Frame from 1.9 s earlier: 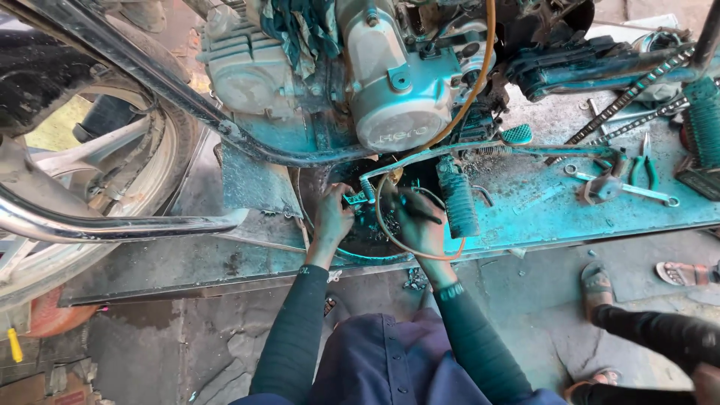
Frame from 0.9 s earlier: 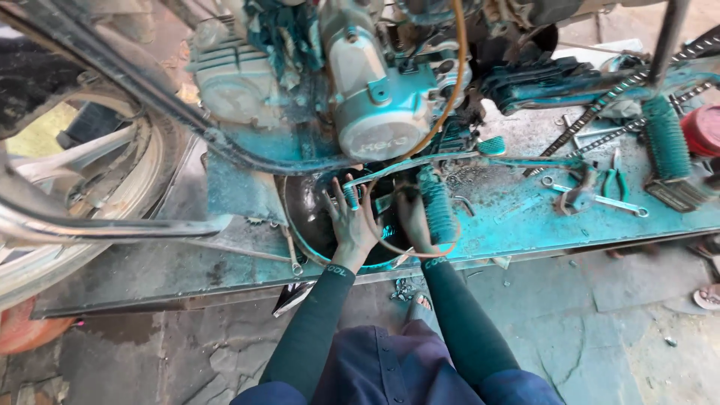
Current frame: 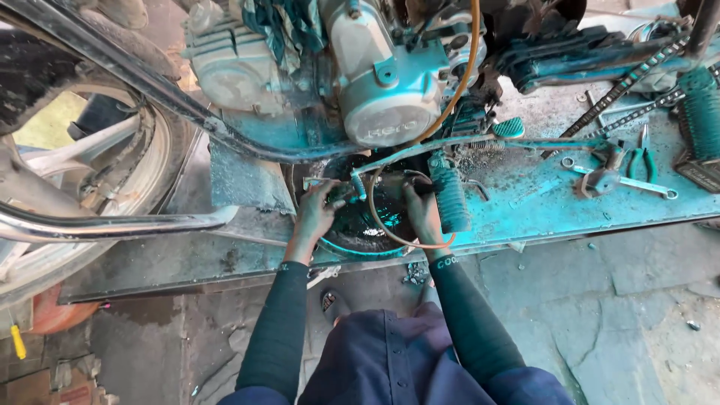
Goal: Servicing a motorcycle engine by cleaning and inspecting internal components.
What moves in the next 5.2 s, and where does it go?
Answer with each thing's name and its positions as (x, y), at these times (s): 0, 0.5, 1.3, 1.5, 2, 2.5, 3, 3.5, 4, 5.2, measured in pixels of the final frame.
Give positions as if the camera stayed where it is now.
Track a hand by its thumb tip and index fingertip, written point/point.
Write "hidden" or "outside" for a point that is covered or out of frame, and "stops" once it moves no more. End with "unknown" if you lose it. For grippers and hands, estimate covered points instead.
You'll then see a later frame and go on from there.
metal sprocket cover: (335, 192) (343, 191) (350, 194) (350, 198) (346, 196) (349, 192) (350, 188) (352, 187) (341, 185) (345, 187)
small cleaning paintbrush: (401, 187) (394, 192) (380, 196) (379, 190) (378, 200) (378, 194) (376, 192) (381, 188) (379, 200) (379, 219)
left hand: (342, 201)/(340, 180) (332, 210)/(334, 183) (330, 216)/(342, 193) (329, 214)/(341, 191) (336, 211)/(337, 193) (332, 204)/(339, 190) (352, 207)/(347, 193) (349, 210)/(345, 195) (348, 213)/(345, 201) (329, 204)/(325, 190)
right hand: (405, 185)/(404, 178) (397, 194)/(400, 188) (374, 196)/(383, 185) (370, 196)/(376, 190) (368, 196)/(370, 194) (368, 192)/(374, 188) (376, 186)/(382, 185) (378, 188)/(383, 184) (384, 223)/(384, 207) (383, 168)/(382, 161)

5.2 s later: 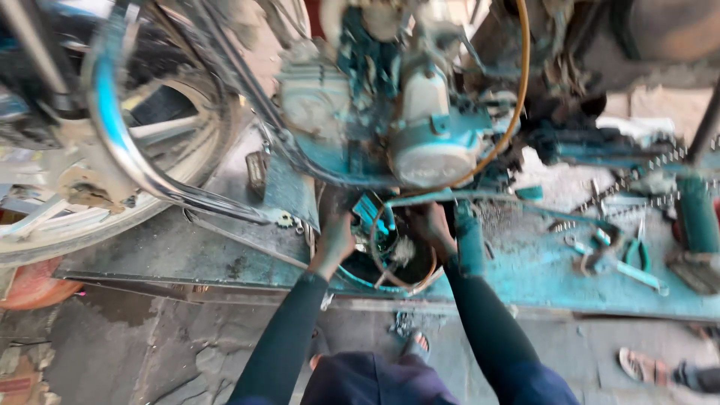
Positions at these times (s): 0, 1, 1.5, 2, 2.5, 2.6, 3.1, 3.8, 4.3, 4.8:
metal sprocket cover: (372, 218) (372, 218) (372, 218) (372, 218) (373, 220) (376, 218) (384, 213) (398, 218) (391, 233) (397, 236)
long orange fuel hose: (444, 188) (434, 175) (432, 176) (430, 180) (430, 182) (432, 182) (428, 175) (427, 172) (425, 172) (428, 177)
right hand: (406, 209)/(406, 203) (410, 232)/(414, 226) (414, 232)/(417, 227) (415, 238)/(417, 233) (416, 239)/(419, 235) (418, 238)/(421, 236) (422, 240)/(426, 237) (418, 227)/(420, 222) (415, 227)/(419, 221) (409, 235)/(414, 228)

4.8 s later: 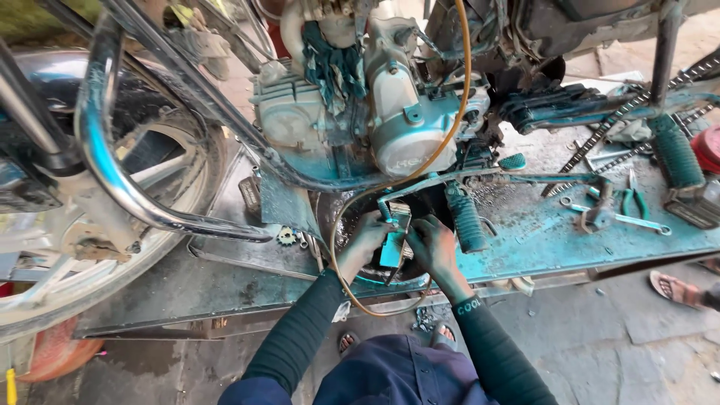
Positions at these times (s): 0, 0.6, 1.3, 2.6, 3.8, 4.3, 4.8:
metal sprocket cover: (395, 236) (394, 233) (397, 232) (401, 230) (400, 217) (394, 219) (402, 222)
long orange fuel hose: (411, 177) (413, 174) (412, 177) (415, 174) (424, 163) (420, 159) (416, 169)
left hand: (396, 227)/(400, 218) (395, 225)/(395, 216) (399, 229)/(399, 229) (400, 235)/(402, 217) (388, 222)/(386, 217) (385, 228)/(383, 230) (393, 230)/(390, 230)
right hand: (405, 234)/(409, 226) (412, 233)/(415, 225) (415, 233)/(419, 226) (417, 226)/(417, 219) (462, 177)/(463, 160) outside unknown

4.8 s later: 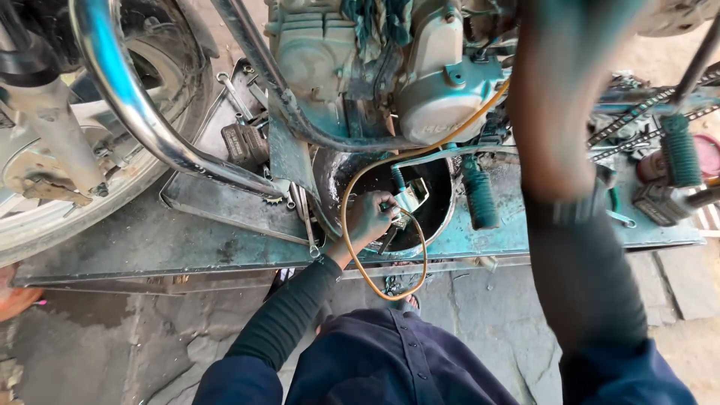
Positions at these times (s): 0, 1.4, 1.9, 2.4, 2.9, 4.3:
metal sprocket cover: (407, 200) (405, 208) (394, 201) (402, 211) (407, 207) (390, 212)
left hand: (399, 208)/(396, 207) (403, 216)/(396, 202) (390, 204)/(383, 186) (397, 212)/(397, 196) (400, 218)/(402, 200) (389, 194)/(390, 185)

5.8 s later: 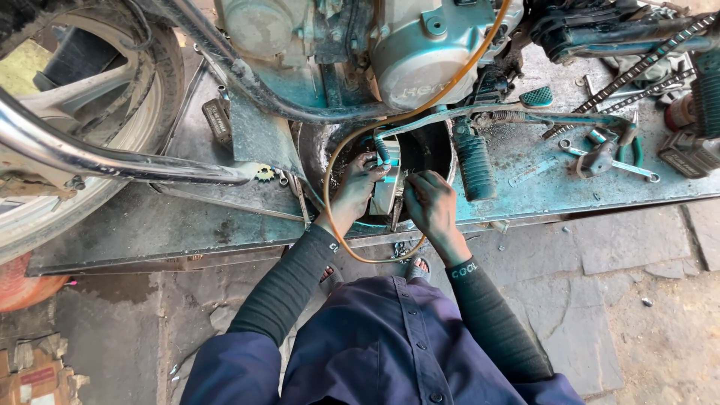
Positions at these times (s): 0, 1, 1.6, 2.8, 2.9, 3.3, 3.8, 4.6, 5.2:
long orange fuel hose: (416, 111) (419, 111) (413, 111) (420, 111) (421, 109) (422, 111) (424, 114) (426, 110) (437, 110)
left hand: (388, 167)/(385, 156) (381, 157)/(373, 144) (374, 148)/(364, 140) (392, 179)/(390, 154) (390, 179)/(388, 153) (376, 181)/(371, 150) (365, 185)/(367, 151) (377, 187)/(387, 155) (386, 190)/(393, 154)
right hand: (405, 188)/(406, 178) (404, 193)/(405, 186) (403, 197)/(404, 189) (433, 180)/(440, 169) (435, 178)/(442, 168) (437, 176)/(442, 166) (435, 182)/(441, 173) (426, 183)/(432, 170) (421, 182)/(427, 178)

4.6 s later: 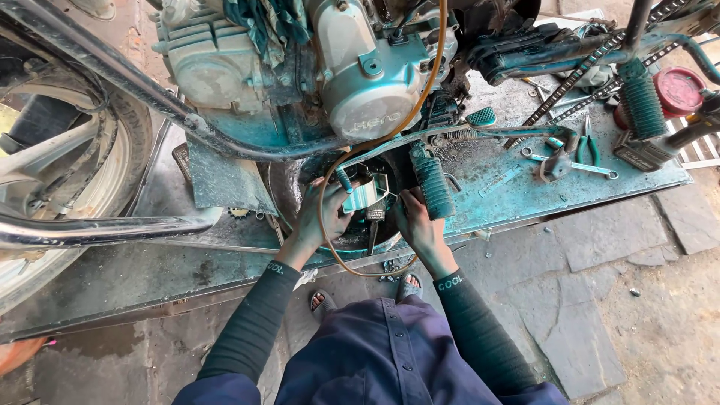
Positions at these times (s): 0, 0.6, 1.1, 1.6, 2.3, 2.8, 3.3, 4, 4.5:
metal sprocket cover: (364, 196) (357, 197) (365, 199) (368, 196) (360, 190) (356, 195) (358, 190) (348, 190) (344, 192)
long orange fuel hose: (388, 137) (398, 135) (382, 141) (387, 139) (387, 137) (374, 141) (373, 146) stops
left hand: (352, 214)/(357, 182) (360, 215)/(363, 180) (362, 218)/(355, 189) (363, 214)/(358, 186) (338, 216)/(353, 209) (338, 227)/(349, 218) (336, 222)/(346, 217) (331, 224)/(343, 218) (327, 229)/(337, 222)
right hand: (396, 205)/(401, 192) (392, 204)/(398, 200) (380, 212)/(382, 204) (385, 209)/(393, 205) (382, 209)/(384, 197) (368, 190)/(370, 180) (366, 205)/(366, 192) (370, 210)/(372, 201) (367, 215)/(369, 206)

